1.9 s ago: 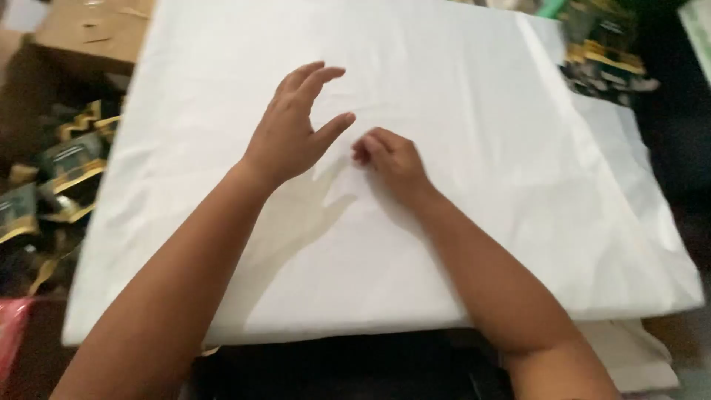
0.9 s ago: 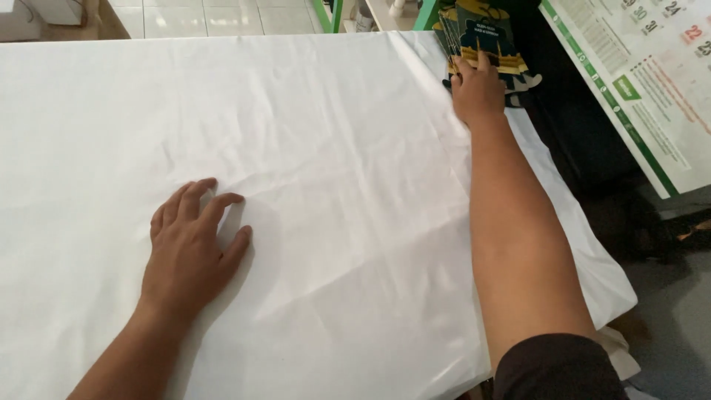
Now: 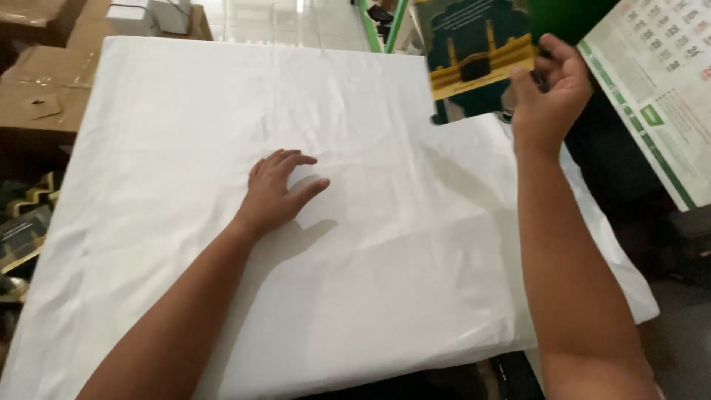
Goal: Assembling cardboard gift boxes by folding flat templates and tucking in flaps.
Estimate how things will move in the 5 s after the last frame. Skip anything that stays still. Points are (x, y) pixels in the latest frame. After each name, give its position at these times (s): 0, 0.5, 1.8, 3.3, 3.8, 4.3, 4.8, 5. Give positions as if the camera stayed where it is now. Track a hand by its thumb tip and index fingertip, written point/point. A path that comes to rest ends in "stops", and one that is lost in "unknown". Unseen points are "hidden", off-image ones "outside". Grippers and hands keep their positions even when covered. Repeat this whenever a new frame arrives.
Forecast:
green and gold cardboard gift box: (478, 50) (268, 183) (275, 175) (259, 180) (272, 186) (270, 198) stops
left hand: (324, 181)/(315, 166) (260, 158)/(270, 166) (261, 176)/(267, 156) (312, 214)/(265, 145) (325, 227)/(271, 140) (277, 197)/(287, 177) (276, 196)/(288, 187) (277, 193)/(272, 189)
right hand: (513, 64)/(543, 39) (315, 158)/(312, 169) (316, 178)/(315, 172) (312, 231)/(329, 141) (329, 194)/(329, 158) (332, 201)/(334, 172) (332, 191)/(319, 178) (335, 193)/(351, 174)

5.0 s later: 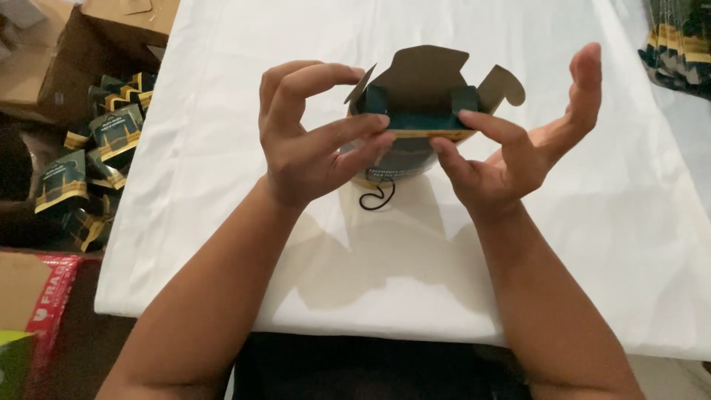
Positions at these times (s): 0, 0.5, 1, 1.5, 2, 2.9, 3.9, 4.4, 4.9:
green and gold cardboard gift box: (413, 127) (412, 123) (422, 111) (422, 112) (424, 114) (422, 108) (409, 101) stops
left hand: (390, 127)/(384, 121) (361, 86)/(372, 83) (407, 163)/(416, 125) (393, 149)/(396, 104) (396, 142)/(405, 137) (412, 162)/(423, 139) (400, 159)/(412, 149) (400, 155)/(405, 149) (394, 135)/(382, 100)
right hand: (445, 140)/(465, 119) (472, 136)/(530, 102) (415, 164)/(456, 141) (423, 156)/(422, 124) (435, 147)/(445, 136) (439, 144)/(437, 127) (419, 150)/(414, 138) (414, 153)/(430, 146) (435, 159)/(435, 131)

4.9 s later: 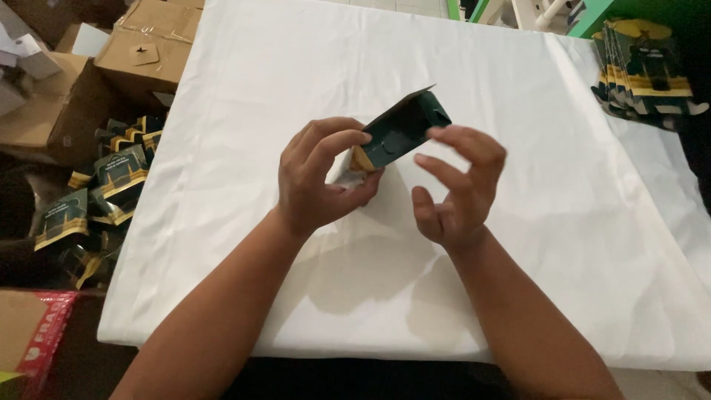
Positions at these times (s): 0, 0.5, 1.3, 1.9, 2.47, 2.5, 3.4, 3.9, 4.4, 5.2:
green and gold cardboard gift box: (391, 136) (405, 145) (407, 146) (398, 149) (390, 143) (390, 144) (383, 152) (382, 152) (396, 136) (393, 141)
left hand: (379, 165)/(367, 137) (380, 163)/(386, 133) (387, 169)/(386, 143) (389, 166)/(393, 151) (366, 148)/(379, 116) (366, 148)/(380, 117) (386, 159)/(384, 155) (386, 164)/(383, 161) (376, 155)/(367, 121) (372, 160)/(352, 113)
right hand: (416, 185)/(414, 160) (395, 155)/(410, 158) (411, 146)/(415, 163) (391, 163)/(400, 170) (407, 153)/(417, 127) (407, 153)/(419, 129) (402, 164)/(408, 164) (394, 165)/(410, 154) (421, 156)/(447, 133) (418, 155)/(446, 127)

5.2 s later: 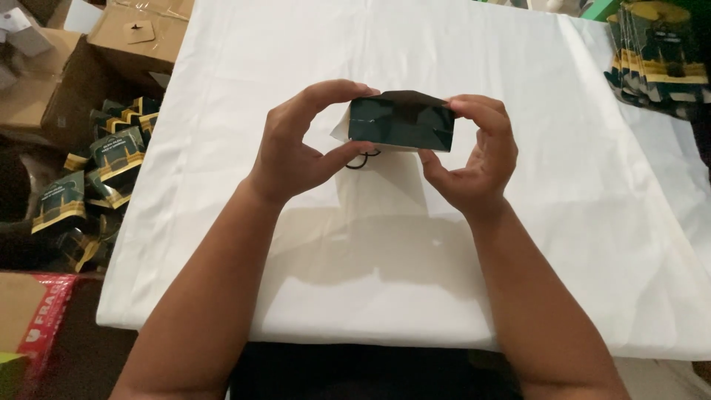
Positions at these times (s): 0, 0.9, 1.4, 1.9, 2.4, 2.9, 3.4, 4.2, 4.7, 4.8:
green and gold cardboard gift box: (400, 122) (402, 129) (415, 152) (395, 126) (405, 130) (408, 129) (403, 130) stops
left hand: (376, 142)/(357, 91) (402, 179)/(386, 128) (403, 198)/(405, 176) (385, 168)/(378, 124) (385, 166)/(393, 151) (390, 169)/(393, 150) (390, 169)/(398, 152) stops
right hand: (425, 137)/(455, 108) (424, 157)/(444, 82) (455, 131)/(459, 128) (416, 151)/(428, 109) (397, 158)/(421, 124) (421, 141)/(449, 119) (437, 132)/(437, 120) (427, 135)/(425, 128) stops

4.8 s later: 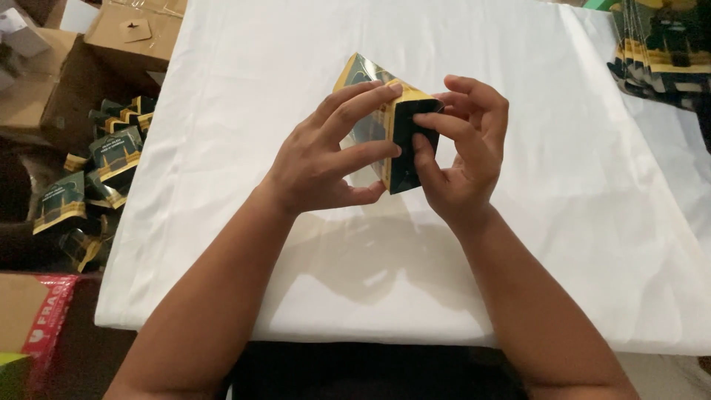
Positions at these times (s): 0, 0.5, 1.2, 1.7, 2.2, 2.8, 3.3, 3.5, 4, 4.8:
green and gold cardboard gift box: (394, 129) (394, 112) (403, 114) (401, 113) (397, 114) (397, 91) (421, 74) (431, 85) (383, 111) (394, 129)
left hand: (389, 164)/(393, 150) (397, 144)/(388, 123) (377, 125)/(360, 86) (368, 128)/(361, 104) (358, 120)/(372, 114) (367, 120)/(361, 77) (414, 153)/(386, 111) (396, 145)/(343, 73) (401, 172)/(353, 68) (397, 177)/(374, 91)
right hand: (424, 133)/(418, 123) (386, 153)/(450, 87) (434, 139)/(480, 91) (434, 140)/(471, 114) (426, 141)/(437, 123) (408, 144)/(431, 107) (430, 106)/(457, 68) (438, 114)/(466, 67) (411, 198)/(394, 95) (434, 107)/(445, 112)

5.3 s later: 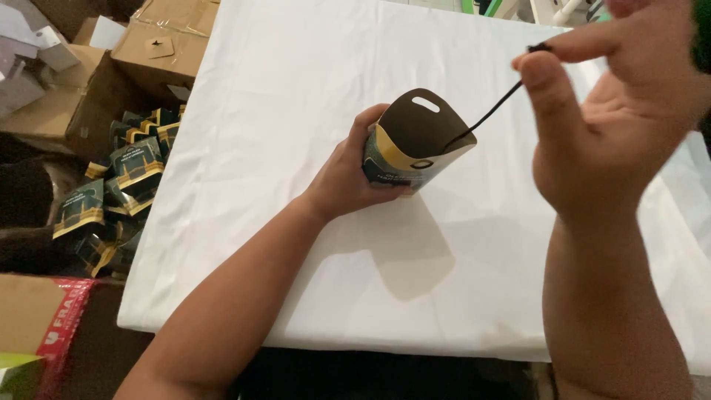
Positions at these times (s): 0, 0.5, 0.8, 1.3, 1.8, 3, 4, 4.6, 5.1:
green and gold cardboard gift box: (413, 144) (410, 141) (407, 149) (408, 149) (408, 146) (391, 146) (390, 161) (392, 163) (417, 144)
left hand: (409, 189)/(390, 109) (412, 196)/(391, 103) (409, 163)/(408, 136) (395, 154)/(398, 131) (393, 152)/(387, 135) (394, 142)/(381, 110) (400, 154)/(394, 127) (402, 159)/(395, 129) (393, 140)/(394, 124)
right hand: (535, 46)/(545, 58) (453, 139)/(436, 135) (446, 144)/(447, 127) (433, 157)/(432, 130) (432, 151)/(430, 133) (404, 189)/(425, 136) (411, 170)/(420, 130) (409, 168)/(420, 138) (448, 154)/(477, 103)

